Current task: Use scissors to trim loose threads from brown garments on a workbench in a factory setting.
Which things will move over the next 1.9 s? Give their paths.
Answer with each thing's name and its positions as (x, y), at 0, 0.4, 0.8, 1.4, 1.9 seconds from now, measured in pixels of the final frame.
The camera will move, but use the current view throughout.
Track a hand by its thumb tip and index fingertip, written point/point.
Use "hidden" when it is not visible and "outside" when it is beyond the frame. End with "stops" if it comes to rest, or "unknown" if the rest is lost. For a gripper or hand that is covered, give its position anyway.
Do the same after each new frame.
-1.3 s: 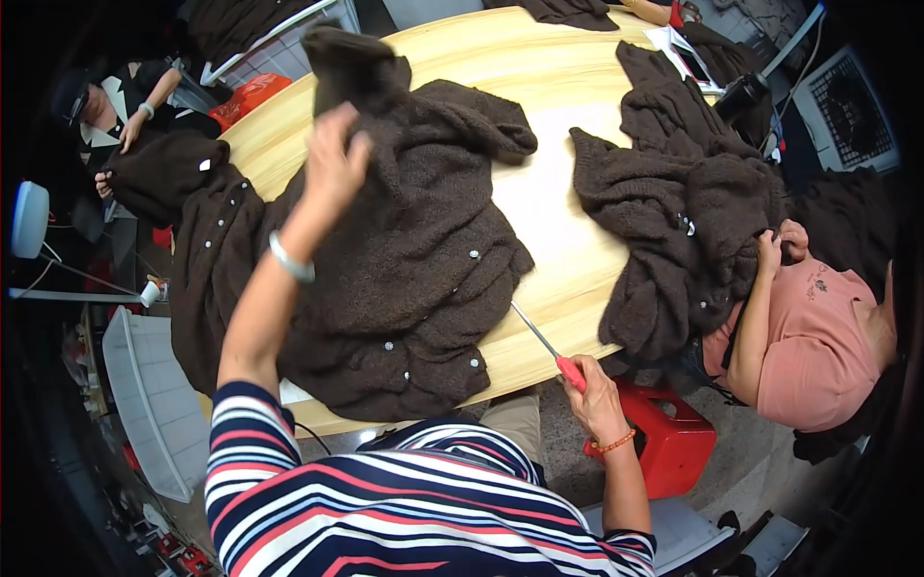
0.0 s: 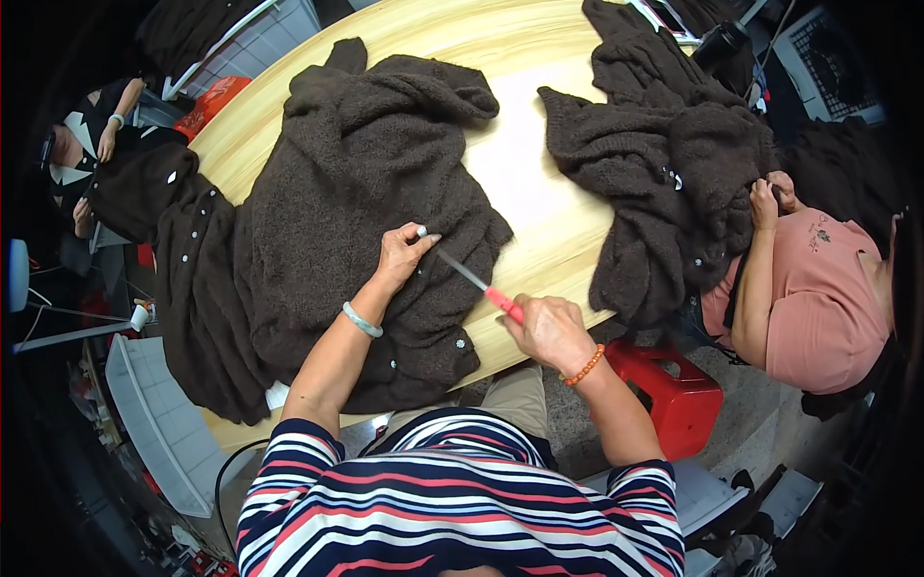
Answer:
red-handled scissors: (488, 291) (499, 315) (471, 335) (500, 304) (501, 308)
left hand: (436, 239)/(433, 240) (422, 271)/(416, 260) (419, 274)/(414, 270) (430, 251)/(424, 241) (431, 262)/(433, 249)
right hand: (510, 315)/(527, 315) (516, 336)/(531, 331) (493, 353)/(510, 348) (517, 328)/(530, 324) (520, 331)/(534, 329)

